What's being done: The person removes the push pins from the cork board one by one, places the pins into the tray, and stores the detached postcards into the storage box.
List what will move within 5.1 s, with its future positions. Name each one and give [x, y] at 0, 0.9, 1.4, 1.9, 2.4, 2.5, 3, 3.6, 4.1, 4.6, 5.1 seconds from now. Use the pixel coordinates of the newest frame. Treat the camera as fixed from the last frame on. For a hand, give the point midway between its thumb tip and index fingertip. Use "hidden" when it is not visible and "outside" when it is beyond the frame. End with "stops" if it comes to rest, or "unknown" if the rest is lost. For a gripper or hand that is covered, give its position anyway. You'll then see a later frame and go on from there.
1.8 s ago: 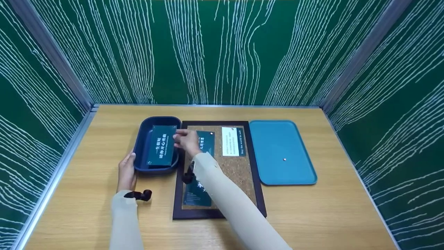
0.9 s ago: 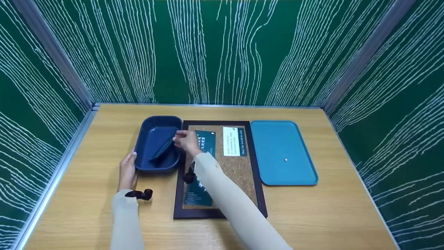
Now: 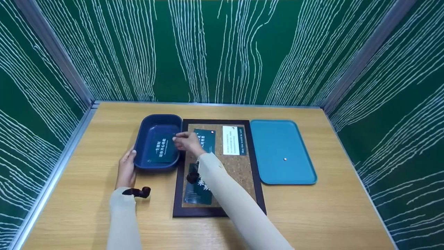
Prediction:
left hand: [144, 146] [144, 139] [164, 139] [189, 148] [208, 161] [209, 163] [215, 173] [216, 178] stops
right hand: [184, 136] [194, 136] [204, 140] [214, 150] [221, 158] [221, 159] [221, 164] [221, 165] stops

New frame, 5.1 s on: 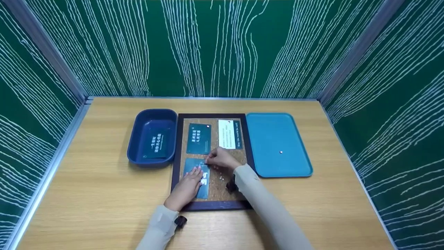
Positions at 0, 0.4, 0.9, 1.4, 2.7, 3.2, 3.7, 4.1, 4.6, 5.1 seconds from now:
small metal push pin: [206, 162] [206, 162] [206, 163] [206, 163] [208, 161] [212, 159] [217, 156] [223, 154] [234, 151] [247, 150]
right hand: [215, 161] [215, 161] [215, 161] [215, 162] [217, 159] [221, 157] [227, 155] [233, 152] [244, 149] [255, 148]

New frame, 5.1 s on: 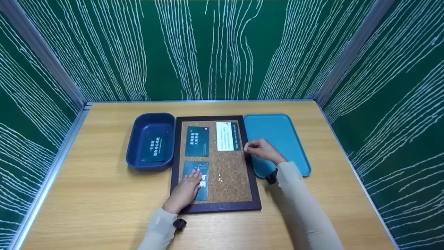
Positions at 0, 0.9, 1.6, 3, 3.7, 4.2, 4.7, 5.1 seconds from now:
small metal push pin: [245, 151] [260, 149] [268, 148] [272, 147] [265, 160] stops
right hand: [253, 149] [270, 147] [277, 147] [282, 146] [283, 146] [283, 147] [282, 145] [279, 144]

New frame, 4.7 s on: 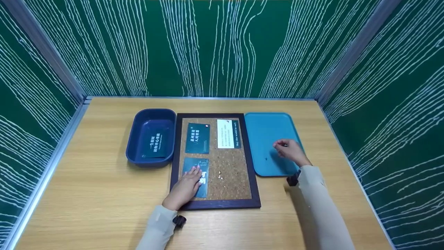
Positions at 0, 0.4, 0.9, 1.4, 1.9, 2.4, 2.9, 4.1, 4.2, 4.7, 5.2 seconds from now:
right hand: [283, 144] [280, 143] [274, 142] [267, 142] [257, 147] [246, 151] [236, 155] [222, 164] stops

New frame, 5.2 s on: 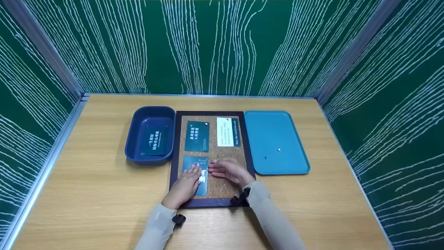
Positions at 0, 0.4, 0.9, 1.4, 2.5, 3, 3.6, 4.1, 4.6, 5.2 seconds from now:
left hand: [211, 173] [210, 173] [210, 173] [210, 173] [210, 173] [210, 173] [210, 172] [196, 152] [164, 137] [135, 134]

